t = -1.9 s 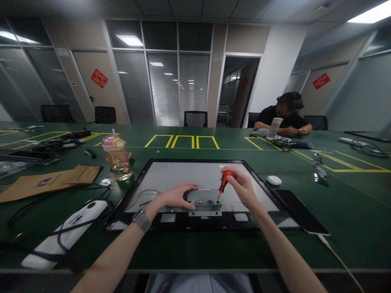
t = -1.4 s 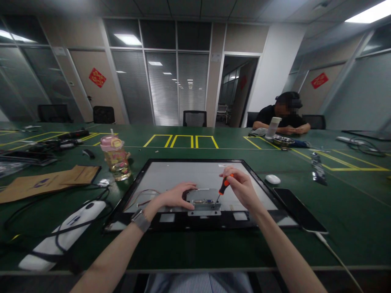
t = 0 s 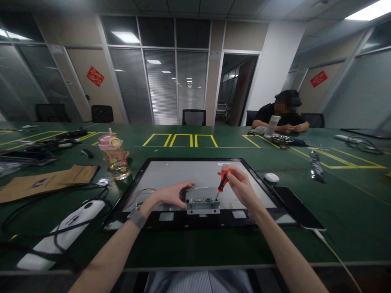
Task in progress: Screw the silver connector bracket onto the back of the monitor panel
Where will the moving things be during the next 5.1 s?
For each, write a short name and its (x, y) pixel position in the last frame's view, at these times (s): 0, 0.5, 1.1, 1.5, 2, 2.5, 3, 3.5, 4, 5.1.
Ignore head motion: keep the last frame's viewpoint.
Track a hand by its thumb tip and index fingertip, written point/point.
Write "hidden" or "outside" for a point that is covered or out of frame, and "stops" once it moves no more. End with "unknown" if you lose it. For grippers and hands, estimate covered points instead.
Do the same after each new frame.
right hand: (226, 174)/(225, 172) (227, 177)/(218, 169) (229, 171)/(222, 168) (228, 174)/(220, 170) (223, 175)/(220, 170) (225, 175)/(220, 169) (226, 174)/(220, 171) (223, 177)/(218, 168) (222, 177)/(219, 172) (223, 174)/(215, 167)

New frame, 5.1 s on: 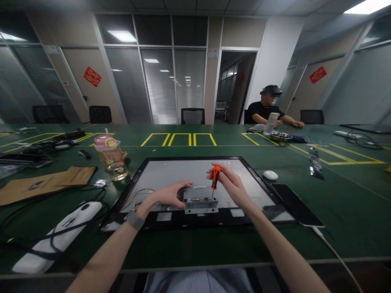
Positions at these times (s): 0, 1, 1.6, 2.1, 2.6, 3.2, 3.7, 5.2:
right hand: (220, 173)/(212, 165) (219, 178)/(216, 173) (216, 179)/(214, 166) (216, 180)/(216, 172) (216, 181)/(213, 168) (217, 181)/(213, 168) (215, 183)/(214, 169) (216, 174)/(225, 168)

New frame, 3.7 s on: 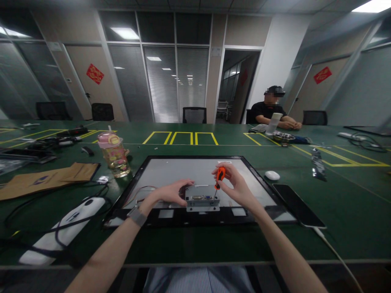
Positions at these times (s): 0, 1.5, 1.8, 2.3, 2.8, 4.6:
orange and black screwdriver: (219, 181) (216, 179) (210, 184) (204, 182) (203, 183) (201, 184)
right hand: (218, 181)/(216, 168) (218, 173)/(228, 167) (208, 179)/(218, 173) (206, 182)/(206, 171) (210, 178)/(203, 171) (200, 187)/(201, 172)

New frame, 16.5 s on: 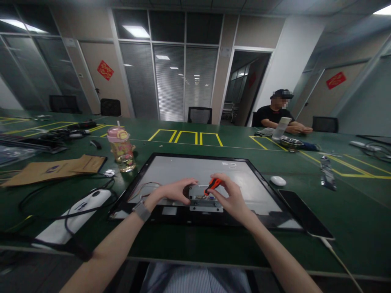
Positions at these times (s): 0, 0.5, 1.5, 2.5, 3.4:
orange and black screwdriver: (210, 188) (210, 188) (210, 188) (208, 188) (218, 182)
right hand: (210, 189)/(210, 179) (212, 190)/(211, 181) (219, 182)/(210, 177) (210, 189)/(207, 178) (222, 180)/(226, 169)

